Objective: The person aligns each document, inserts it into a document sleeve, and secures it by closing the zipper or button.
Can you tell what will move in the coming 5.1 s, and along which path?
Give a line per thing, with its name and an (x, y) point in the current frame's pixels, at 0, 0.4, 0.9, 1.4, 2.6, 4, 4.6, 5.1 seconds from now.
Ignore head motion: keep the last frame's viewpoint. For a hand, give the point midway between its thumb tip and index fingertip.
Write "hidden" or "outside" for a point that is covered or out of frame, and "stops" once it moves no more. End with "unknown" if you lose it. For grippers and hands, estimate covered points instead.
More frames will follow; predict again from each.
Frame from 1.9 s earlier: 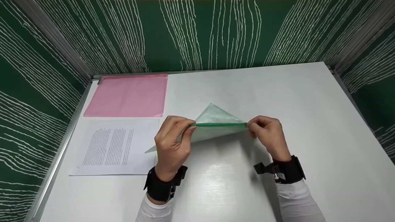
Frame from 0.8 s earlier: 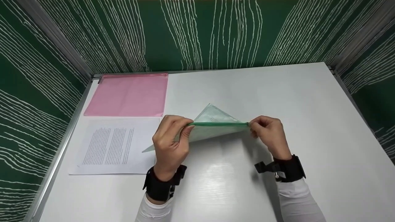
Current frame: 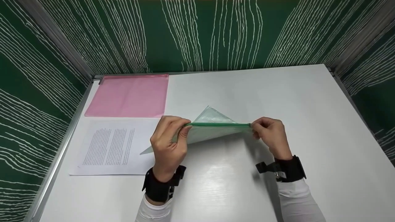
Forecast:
left hand: (199, 121) (198, 122) (195, 120) (193, 120) (187, 119) (186, 119) (191, 119) (192, 118)
right hand: (260, 124) (261, 124) (263, 124) (264, 123) (268, 123) (271, 122) (274, 120) (267, 121)

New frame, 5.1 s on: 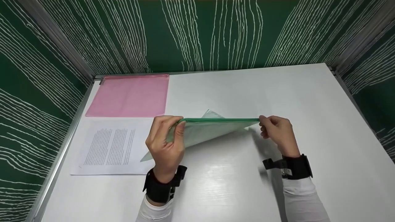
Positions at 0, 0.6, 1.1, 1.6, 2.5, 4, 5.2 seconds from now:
green zipper document sleeve: (209, 128) (211, 130) (216, 129) (220, 134) (233, 127) (244, 118) (245, 105)
left hand: (192, 118) (204, 125) (219, 134) (248, 151) (265, 172) (209, 131) (225, 115)
right hand: (267, 120) (256, 124) (255, 124) (255, 124) (267, 117) (281, 107) (290, 115)

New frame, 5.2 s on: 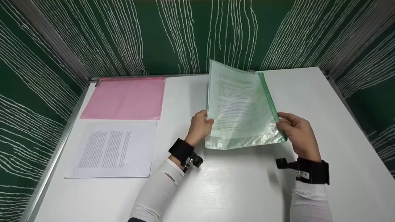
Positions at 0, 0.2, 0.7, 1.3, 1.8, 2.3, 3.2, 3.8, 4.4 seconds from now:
left hand: (221, 117) (222, 117) (223, 119) (226, 116) (225, 113) (227, 113) (223, 119) (210, 129) (185, 134)
right hand: (284, 118) (285, 118) (286, 119) (289, 120) (290, 118) (291, 117) (284, 119) (255, 123) (225, 132)

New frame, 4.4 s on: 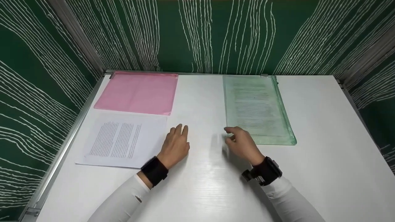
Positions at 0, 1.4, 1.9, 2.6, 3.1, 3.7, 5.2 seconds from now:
pink zipper document sleeve: (139, 93) (139, 91) (146, 93) (181, 109) (185, 117) (197, 122) (232, 122)
left hand: (195, 132) (176, 109) (181, 106) (199, 128) (204, 150) (209, 157) (216, 132)
right hand: (234, 133) (206, 125) (203, 121) (220, 109) (234, 106) (244, 108) (275, 107)

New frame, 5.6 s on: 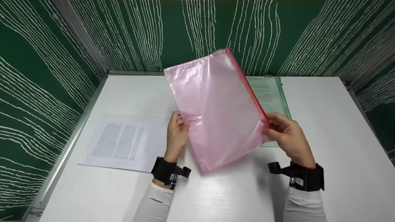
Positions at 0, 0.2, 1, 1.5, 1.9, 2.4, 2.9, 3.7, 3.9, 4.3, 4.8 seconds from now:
pink zipper document sleeve: (217, 109) (213, 106) (228, 113) (217, 127) (207, 124) (202, 121) (198, 129) (197, 131) stops
left hand: (196, 118) (192, 115) (196, 120) (187, 113) (179, 106) (186, 112) (235, 138) (232, 140) (232, 141) stops
right hand: (269, 121) (266, 121) (273, 115) (268, 118) (250, 126) (239, 131) (231, 139) (232, 139) (234, 141) (236, 144) (237, 146)

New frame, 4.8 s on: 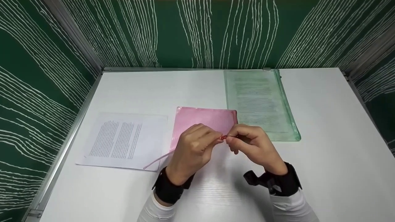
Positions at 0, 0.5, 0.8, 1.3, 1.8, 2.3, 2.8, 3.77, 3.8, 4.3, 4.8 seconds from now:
left hand: (231, 139) (230, 136) (228, 134) (224, 131) (221, 130) (219, 130) (218, 130) (212, 129) (212, 129) (211, 129) (208, 129)
right hand: (236, 141) (238, 139) (238, 138) (237, 136) (239, 134) (240, 133) (241, 133) (243, 131) stops

